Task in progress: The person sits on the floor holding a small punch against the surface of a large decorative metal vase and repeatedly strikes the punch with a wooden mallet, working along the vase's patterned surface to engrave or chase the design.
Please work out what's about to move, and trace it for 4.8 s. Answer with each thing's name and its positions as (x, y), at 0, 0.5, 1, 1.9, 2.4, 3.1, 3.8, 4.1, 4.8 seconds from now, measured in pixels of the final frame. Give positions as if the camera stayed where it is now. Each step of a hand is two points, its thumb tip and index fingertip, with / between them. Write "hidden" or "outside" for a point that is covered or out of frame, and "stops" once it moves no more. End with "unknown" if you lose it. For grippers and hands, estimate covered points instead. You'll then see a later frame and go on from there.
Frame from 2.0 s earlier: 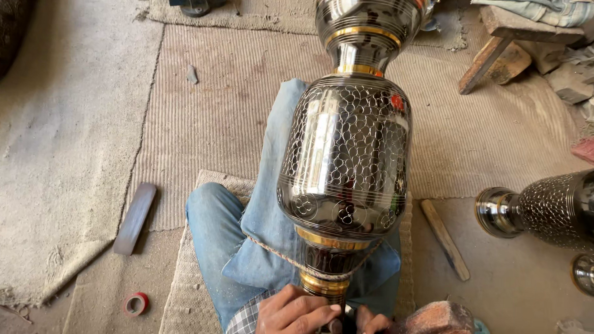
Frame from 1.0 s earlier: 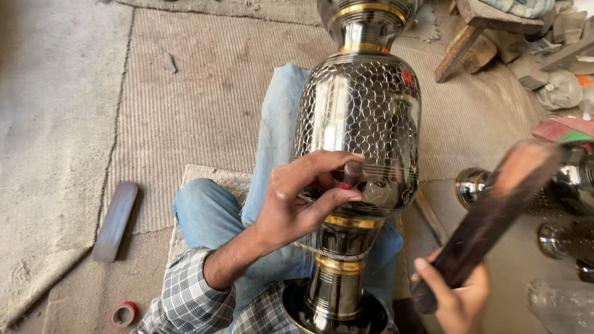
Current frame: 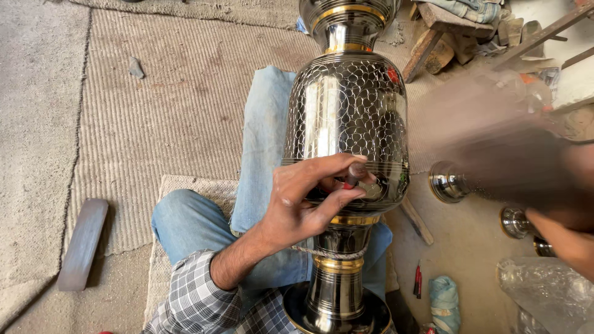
small metal punch with red band: (353, 177) (390, 202) (409, 230) (407, 246) (403, 242) (409, 234) (409, 221) (345, 173) (331, 159)
dark flat wooden mallet: (515, 162) (507, 215) (552, 277) (483, 273) (537, 291) (531, 286) (555, 268) (474, 197) (418, 179)
left hand: (358, 192)/(357, 156) (368, 203)/(403, 186) (376, 217)/(421, 217) (365, 227)/(409, 238) (368, 234)/(423, 232) (375, 228)/(445, 231) (352, 207)/(421, 198) (353, 193)/(342, 153) (342, 199)/(330, 185)
right hand: (529, 207)/(531, 182) (513, 244)/(516, 221) (499, 247)/(507, 260) (470, 255)/(488, 258) (482, 263)/(504, 256) (488, 267)/(505, 274) (504, 253)/(523, 247) (493, 228)/(505, 182) (519, 187)/(461, 151)

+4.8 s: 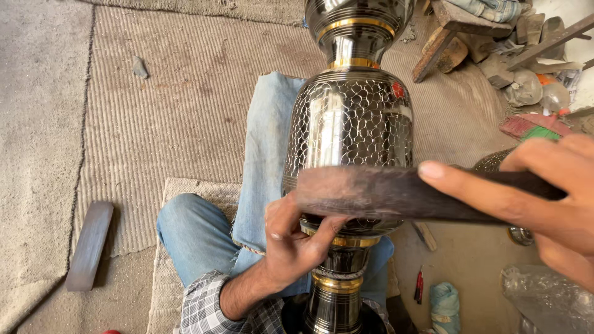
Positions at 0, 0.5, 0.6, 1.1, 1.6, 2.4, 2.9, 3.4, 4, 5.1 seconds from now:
small metal punch with red band: (333, 174) (322, 163) (345, 158) (412, 189) (416, 200) (423, 226) (424, 236) (410, 186) (382, 177) (411, 188)
dark flat wooden mallet: (422, 193) (530, 182) (548, 196) (500, 256) (513, 289) (500, 269) (526, 280) (510, 191) (498, 114) (527, 157)
left hand: (344, 213)/(333, 199) (335, 183)/(332, 145) (353, 184)/(354, 140) (399, 215)/(435, 170) (396, 219)/(445, 186) (387, 230)/(456, 215) (377, 229)/(459, 225) (378, 203)/(428, 159) (366, 197)/(383, 152) (389, 202)/(418, 162)
right hand: (528, 206)/(469, 170) (507, 289)/(508, 191) (509, 309)/(493, 220) (436, 280)/(461, 258) (495, 272)/(504, 268) (458, 271)/(474, 269) (465, 266)/(461, 271) (497, 224)/(506, 203) (505, 190)/(518, 175) (529, 199)/(535, 198)

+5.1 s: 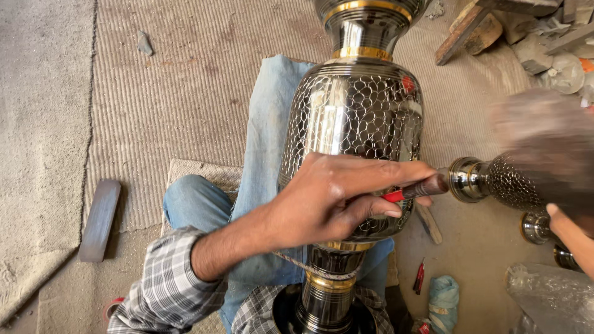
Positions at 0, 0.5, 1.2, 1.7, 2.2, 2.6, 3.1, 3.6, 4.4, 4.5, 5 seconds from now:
small metal punch with red band: (411, 191) (428, 220) (431, 232) (399, 187) (341, 188) (351, 181) (394, 197) (432, 227) (392, 195) (363, 195) (334, 202)
dark flat wooden mallet: (552, 153) (523, 248) (551, 272) (500, 196) (452, 126) (466, 111) (504, 169) (570, 249) (558, 125) (480, 161) (418, 137)
left hand: (388, 202)/(421, 165) (399, 226)/(454, 205) (385, 222)/(469, 218) (383, 209)/(400, 168) (356, 193)/(339, 162) (365, 199)/(345, 161) (385, 210)/(409, 166) (370, 220)/(452, 209) (368, 214)/(383, 183) (367, 202)/(367, 163) (347, 203)/(325, 192)
right hand: (547, 199)/(554, 197) (500, 254)/(517, 261) (506, 257)/(522, 260) (546, 204)/(556, 198) (485, 127)/(494, 116) (504, 154)/(513, 144) (519, 200)/(530, 192) (517, 238)/(527, 239) (524, 190)/(532, 189) (503, 172)/(511, 168) (501, 154)/(508, 137)

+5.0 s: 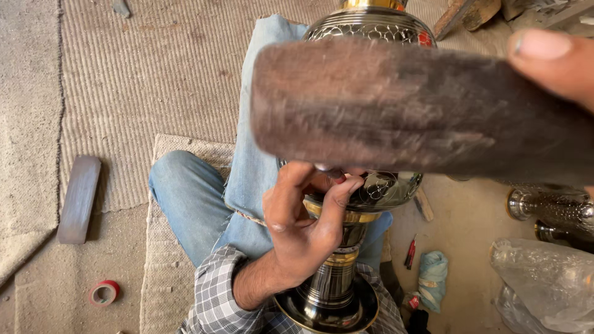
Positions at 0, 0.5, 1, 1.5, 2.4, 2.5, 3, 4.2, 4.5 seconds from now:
small metal punch with red band: (336, 175) (361, 170) (380, 173) (420, 191) (338, 169) (312, 172) hidden hidden (367, 175)
dark flat wooden mallet: (418, 111) (463, 126) (483, 156) (561, 180) (427, 140) (420, 117) (355, 167) (403, 158) (462, 142)
left hand: (350, 176)/(326, 165) (365, 177)/(356, 143) (380, 183)/(395, 146) (392, 198)/(437, 173) (342, 178)/(346, 156) (328, 170)/(327, 156) (317, 184)/(306, 187) (344, 183)/(338, 174) (356, 184)/(369, 160)
right hand: (501, 128)/(510, 110) (502, 133)/(514, 97) (516, 184)/(541, 139) (503, 214)/(519, 197) (495, 171)/(487, 102) (501, 154)/(510, 66) (491, 191)/(395, 130) (519, 178)/(499, 106) (507, 183)/(504, 120)

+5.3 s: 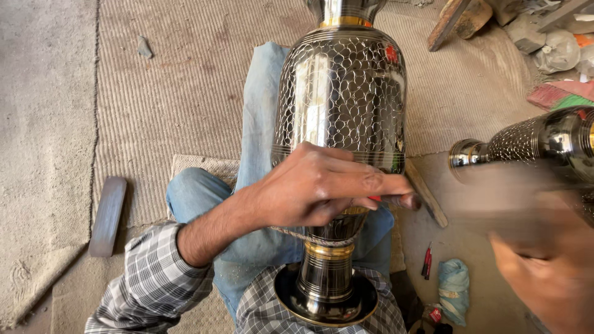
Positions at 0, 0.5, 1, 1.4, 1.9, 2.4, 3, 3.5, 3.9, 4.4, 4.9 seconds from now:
small metal punch with red band: (392, 199) (403, 229) (353, 176) hidden hidden hidden (313, 149) (332, 143) (365, 123) (394, 151) (377, 143)
dark flat wooden mallet: (510, 202) (487, 258) (456, 190) (406, 200) (396, 198) (413, 186) (522, 248) (480, 203) (534, 195) (572, 246) (580, 113)
left hand: (361, 201)/(403, 182) (365, 218)/(424, 215) (352, 188)/(357, 167) (339, 212)/(297, 192) (325, 223)/(312, 182) (337, 195)/(337, 183) (335, 164)/(343, 148) (344, 166)/(337, 117) (367, 153)/(373, 93) (380, 174)/(415, 126) (361, 163)/(385, 113)
right hand: (494, 223)/(513, 217) (479, 241)/(515, 233) (496, 206)/(520, 168) (493, 211)/(440, 162) (498, 196)/(420, 166) (526, 202)/(451, 166) (443, 236)/(540, 199) (407, 232)/(449, 189) (469, 217)/(525, 164) (538, 218)/(556, 219) (539, 190)/(552, 157)

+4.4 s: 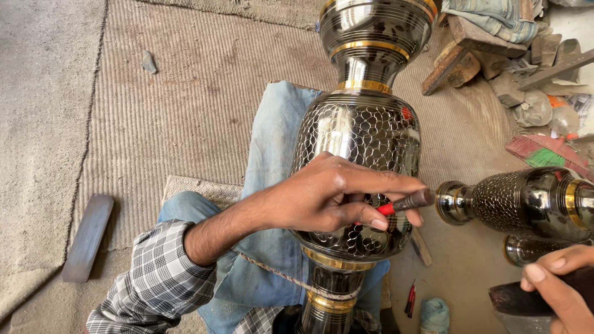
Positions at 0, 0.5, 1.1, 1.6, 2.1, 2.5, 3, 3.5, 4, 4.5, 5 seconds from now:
small metal punch with red band: (401, 204) (388, 199) (362, 202) (357, 212) (387, 230) (412, 258) (412, 268) (396, 233) (323, 212) (356, 223) (337, 213)
dark flat wooden mallet: (548, 297) (558, 175) (507, 137) (478, 177) (489, 232) (495, 265) (513, 299) (576, 259) (486, 117) (453, 187) (445, 189)
left hand: (385, 224)/(423, 184) (370, 214)/(399, 173) (364, 218)/(363, 177) (362, 224)/(361, 188) (373, 233)/(406, 217) (394, 255)/(440, 246) (380, 258)/(449, 258) (369, 235)/(398, 209) (347, 221)/(316, 201) (362, 233)/(359, 214) (351, 218)/(331, 183)
right hand: (517, 266)/(534, 269) (520, 240)/(532, 211) (514, 194)/(511, 150) (527, 187)/(503, 178) (515, 262)/(530, 231) (495, 283)/(534, 261) (516, 298)/(533, 311) (529, 255)/(546, 256) (510, 195)/(479, 151) (511, 193)/(509, 146) (523, 210)/(492, 172)

